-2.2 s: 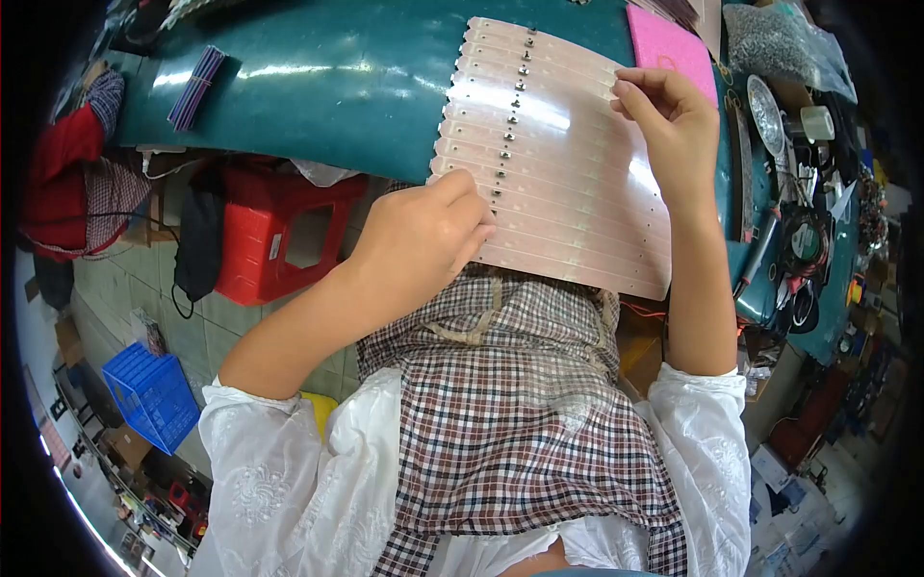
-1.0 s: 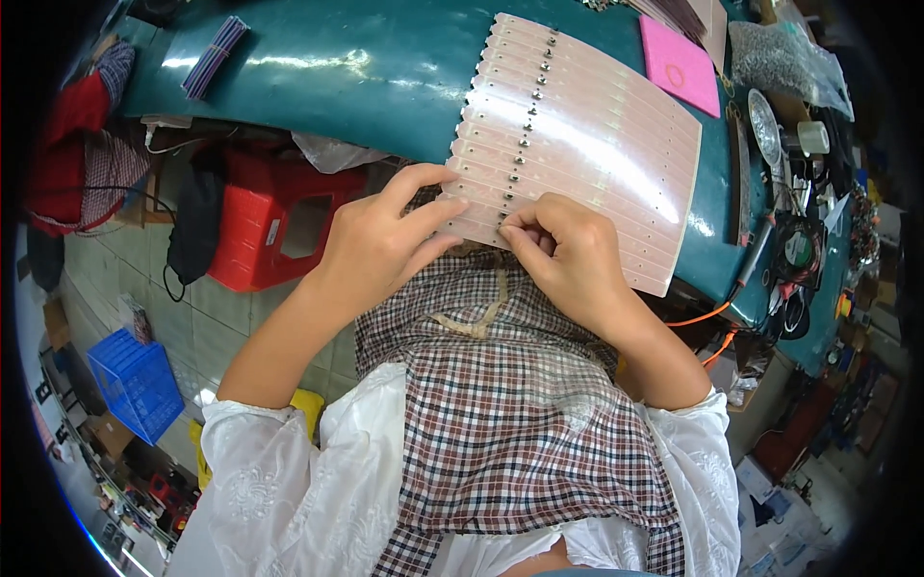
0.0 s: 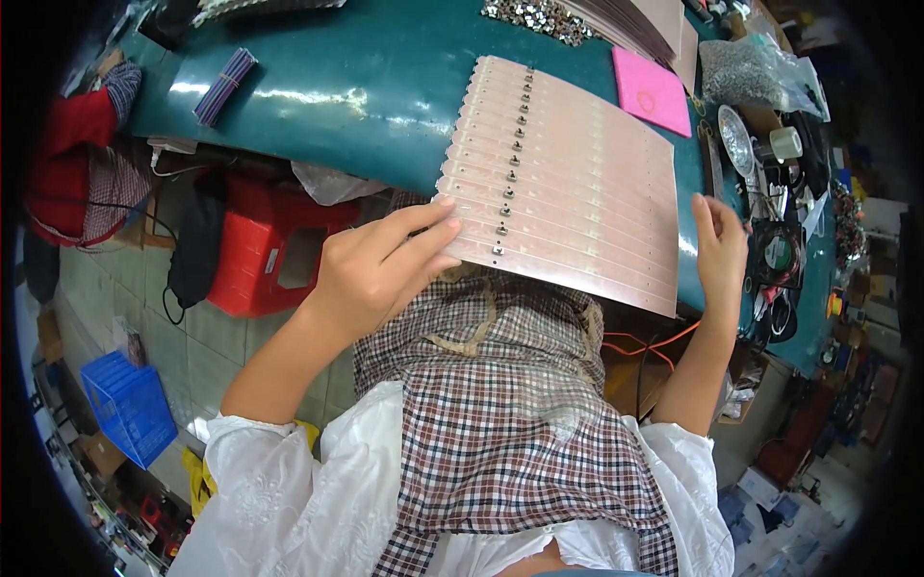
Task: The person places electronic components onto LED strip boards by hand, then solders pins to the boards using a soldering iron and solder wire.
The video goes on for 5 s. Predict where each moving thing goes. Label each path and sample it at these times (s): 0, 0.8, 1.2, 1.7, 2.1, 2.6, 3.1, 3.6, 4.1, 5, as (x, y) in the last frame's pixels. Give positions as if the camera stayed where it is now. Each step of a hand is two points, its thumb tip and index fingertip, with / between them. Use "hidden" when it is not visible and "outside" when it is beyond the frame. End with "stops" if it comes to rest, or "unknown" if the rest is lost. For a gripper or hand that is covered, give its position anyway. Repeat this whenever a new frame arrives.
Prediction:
pink LED strip board panel: (563, 180) (677, 32) (657, 2) (653, 6) (653, 9) stops
thin solder wire: hidden hidden hidden (344, 71) (382, 57) (413, 48) (421, 43) (428, 39) hidden hidden
small metal connector: hidden hidden hidden hidden hidden hidden hidden hidden (574, 45) (570, 107)
left hand: (445, 256)/(450, 223) (472, 134)/(483, 94) (424, 107)/(430, 89) (414, 78)/(423, 67) (442, 56)/(445, 50) (505, 34)/(494, 32) (508, 37)/(500, 29) (509, 33)/(506, 29) (519, 75)/(519, 70) (525, 72)/(533, 63)
right hand: (696, 197)/(702, 199) (736, 122)/(743, 112) (716, 68)/(725, 65) (718, 65)/(718, 65) (717, 53)/(720, 62) (643, 33)/(645, 30) (564, 52)/(571, 49) (574, 61)/(576, 56) (580, 47)/(578, 42) (579, 105)/(570, 98)

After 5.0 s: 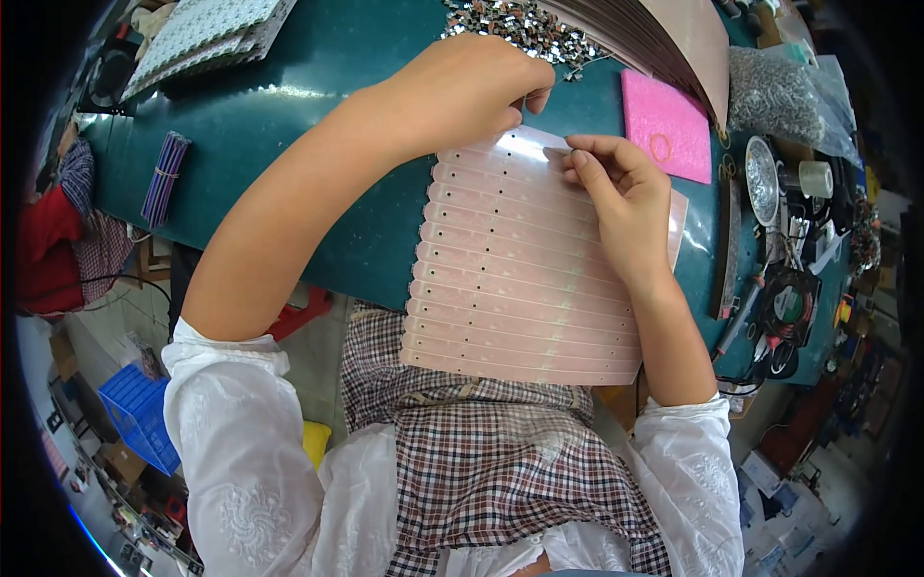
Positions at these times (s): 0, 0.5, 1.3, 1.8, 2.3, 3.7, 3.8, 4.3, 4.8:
thin solder wire: hidden (603, 128) (549, 86) (556, 48) (561, 16) (530, 88) (529, 89) (558, 125) hidden
small metal connector: (569, 149) (563, 147) (517, 136) (511, 143) stops
small metal connector: hidden hidden hidden hidden (571, 75) (572, 139) (574, 141) (563, 157) (511, 170)
left hand: (512, 112)/(523, 99) (527, 120)/(533, 112) (514, 123)/(518, 113) (501, 70)/(503, 60) (517, 56)/(508, 50) (505, 152)/(498, 140) (504, 149)/(497, 137) (504, 154)/(498, 145) (499, 145)/(498, 133)
right hand: (579, 156)/(570, 142) (576, 153)/(566, 142) (530, 140)/(535, 135) (525, 147)/(532, 145) (580, 83)/(586, 79) (580, 148)/(572, 135) (580, 146)/(574, 136) (568, 161)/(567, 154) (523, 176)/(525, 170)

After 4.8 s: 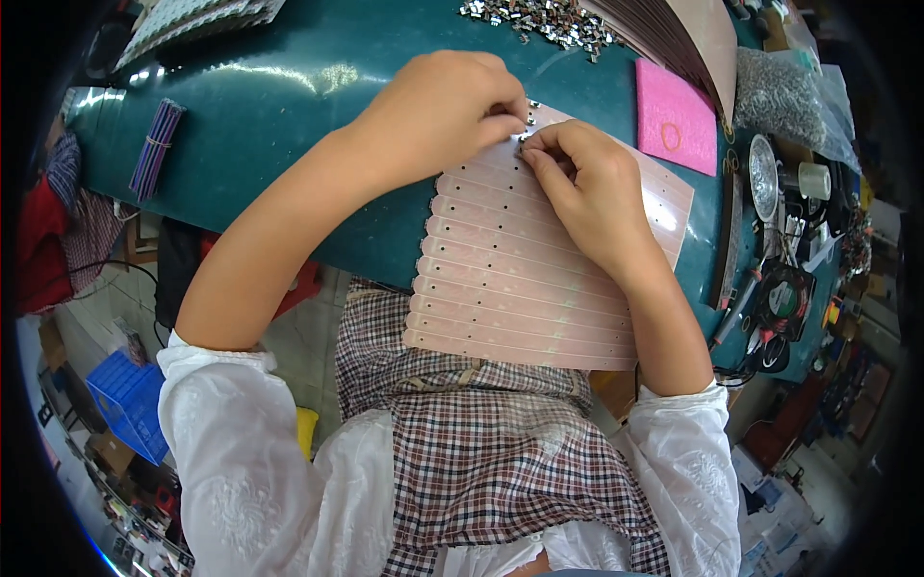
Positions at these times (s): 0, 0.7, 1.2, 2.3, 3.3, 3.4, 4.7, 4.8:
small metal connector: hidden hidden hidden (630, 81) (568, 168) (566, 169) (513, 187) (512, 188)
left hand: (512, 122)/(512, 110) (486, 33)/(478, 22) (526, 38)/(514, 27) (509, 167)/(500, 157) (500, 121)/(493, 109) (494, 91)/(486, 82) (493, 21)/(476, 15) (487, 27)/(467, 21)
right hand: (535, 155)/(537, 150) (530, 161)/(534, 157) (533, 162)/(539, 155) (639, 78)/(626, 75) (575, 167)/(567, 171) (574, 169)/(567, 172) (524, 194)/(530, 191) (523, 196)/(529, 194)

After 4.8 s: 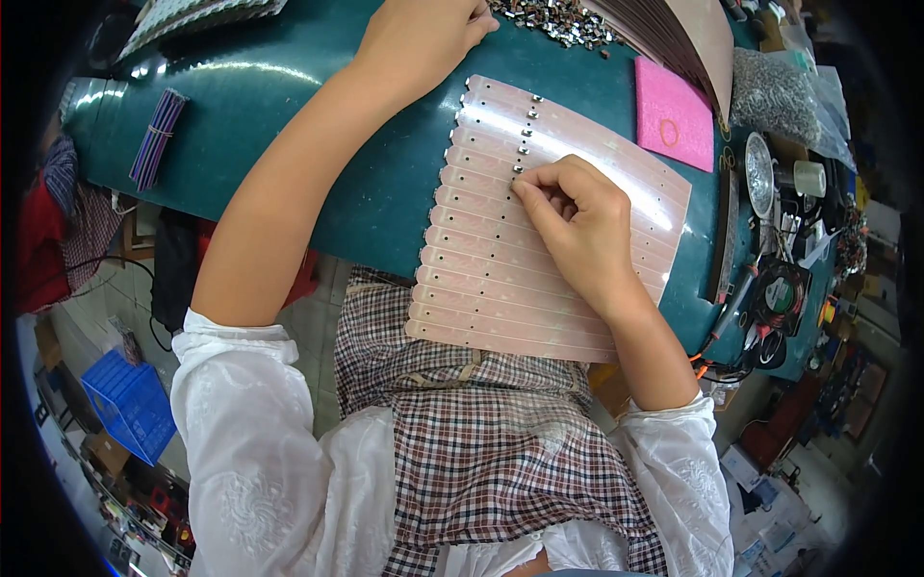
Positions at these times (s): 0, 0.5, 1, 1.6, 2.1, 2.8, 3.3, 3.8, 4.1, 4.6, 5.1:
thin solder wire: hidden (461, 12) (484, 147) (535, 165) (483, 134) (486, 151) (532, 153) (536, 160) (537, 170) (493, 103) (440, 35)
small metal connector: hidden (486, 53) (504, 194) (500, 190) (497, 187) (499, 199) (513, 196) (512, 197) (512, 201) stops
small metal connector: hidden hidden (603, 51) (622, 107) (532, 203) (528, 205) (550, 199) (557, 201) (546, 212) (507, 220) (500, 227)
left hand: (489, 24)/(469, 18) (473, 53)/(469, 44) (487, 191)/(485, 180) (497, 196)/(490, 184) (478, 191)/(479, 173) (481, 200)/(489, 184) (498, 196)/(496, 183) (497, 195)/(491, 186) (497, 202)/(492, 191) (497, 196)/(497, 183) (465, 74)/(460, 62)
right hand: (524, 191)/(530, 189) (519, 202)/(529, 194) (605, 56)/(617, 55) (625, 107)/(626, 106) (540, 215)/(536, 202) (533, 208)/(532, 201) (554, 203)/(550, 197) (561, 207)/(556, 193) (550, 217)/(549, 210) (518, 223)/(521, 214) (513, 230)/(518, 227)

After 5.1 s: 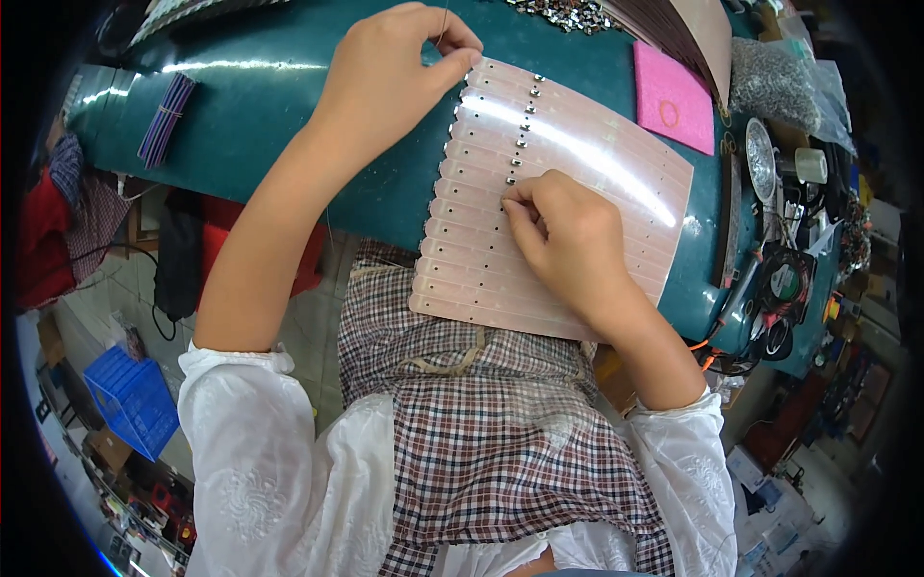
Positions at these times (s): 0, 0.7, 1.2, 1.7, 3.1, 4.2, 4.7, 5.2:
thin solder wire: (445, 20) hidden hidden (508, 193) hidden (479, 17) (455, 23) (487, 205)
small metal connector: hidden hidden (503, 182) (503, 209) (501, 218) stops
small metal connector: hidden hidden (576, 27) (618, 115) (496, 235) stops
small metal connector: hidden hidden hidden hidden hidden (501, 74) (490, 85) (492, 242)
small metal connector: hidden hidden hidden hidden hidden hidden (559, 40) (581, 32)
left hand: (469, 56)/(464, 45) (519, 12)/(499, 7) (490, 180)/(484, 171) (488, 212)/(482, 200) (497, 24)/(486, 15) (494, 71)/(483, 68) (478, 81)/(466, 78) (477, 246)/(476, 235)
right hand: (517, 207)/(522, 204) (575, 108)/(583, 105) (576, 29)/(585, 33) (624, 119)/(618, 107) (511, 240)/(514, 234) (548, 23)/(560, 26) (566, 40)/(569, 36) (574, 44)/(578, 38)

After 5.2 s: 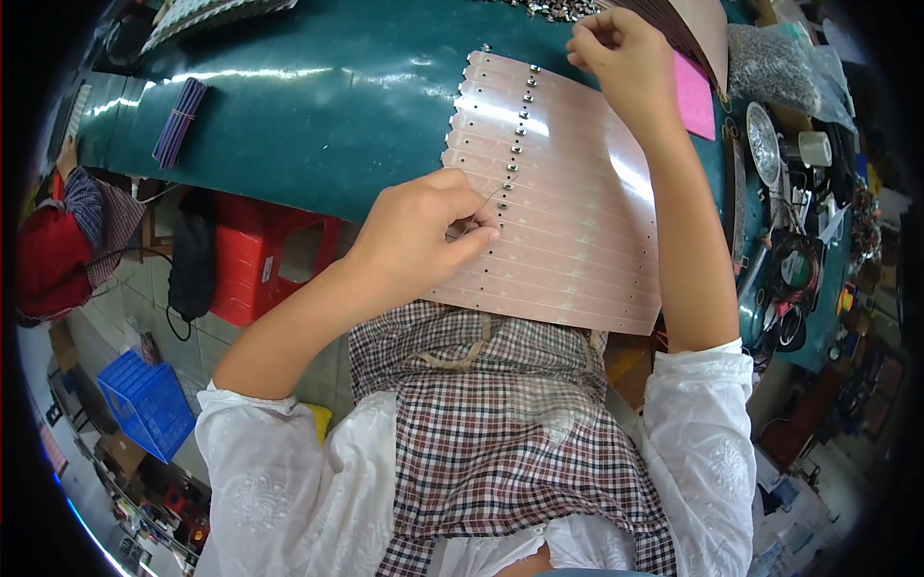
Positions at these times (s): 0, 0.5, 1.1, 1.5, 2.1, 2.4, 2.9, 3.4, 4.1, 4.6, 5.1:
thin solder wire: (492, 195) (502, 203) (453, 158) (417, 126) (438, 22) (464, 15) (503, 7) (473, 87) (425, 240) hidden hidden
small metal connector: (577, 25) (610, 103) (531, 249) (495, 250) (496, 255) (489, 263) (490, 264) hidden hidden hidden hidden
small metal connector: (487, 48) (487, 48) (487, 48) (487, 48) (487, 48) (487, 48) (490, 46) (486, 120) (478, 254) (489, 275) (490, 274)
small metal connector: hidden hidden hidden hidden hidden hidden hidden (595, 21) (617, 27) (626, 141) (611, 166)
left hand: (483, 235)/(482, 225) (485, 235)/(482, 226) (480, 245)/(484, 234) (463, 173)/(457, 162) (464, 52)/(454, 44) (492, 28)/(480, 21) (484, 42)/(478, 36) (448, 48)/(443, 43) (465, 247)/(462, 237) (477, 267)/(474, 257) (479, 268)/(474, 259)
right hand: (572, 36)/(576, 31) (617, 109)/(613, 95) (542, 246)/(545, 237) (508, 256)/(511, 250) (509, 259)/(513, 255) (505, 273)/(511, 270) (520, 250)/(527, 245) (598, 23)/(604, 22) (618, 36)/(621, 31) (631, 147)/(625, 134) (620, 172)/(614, 152)

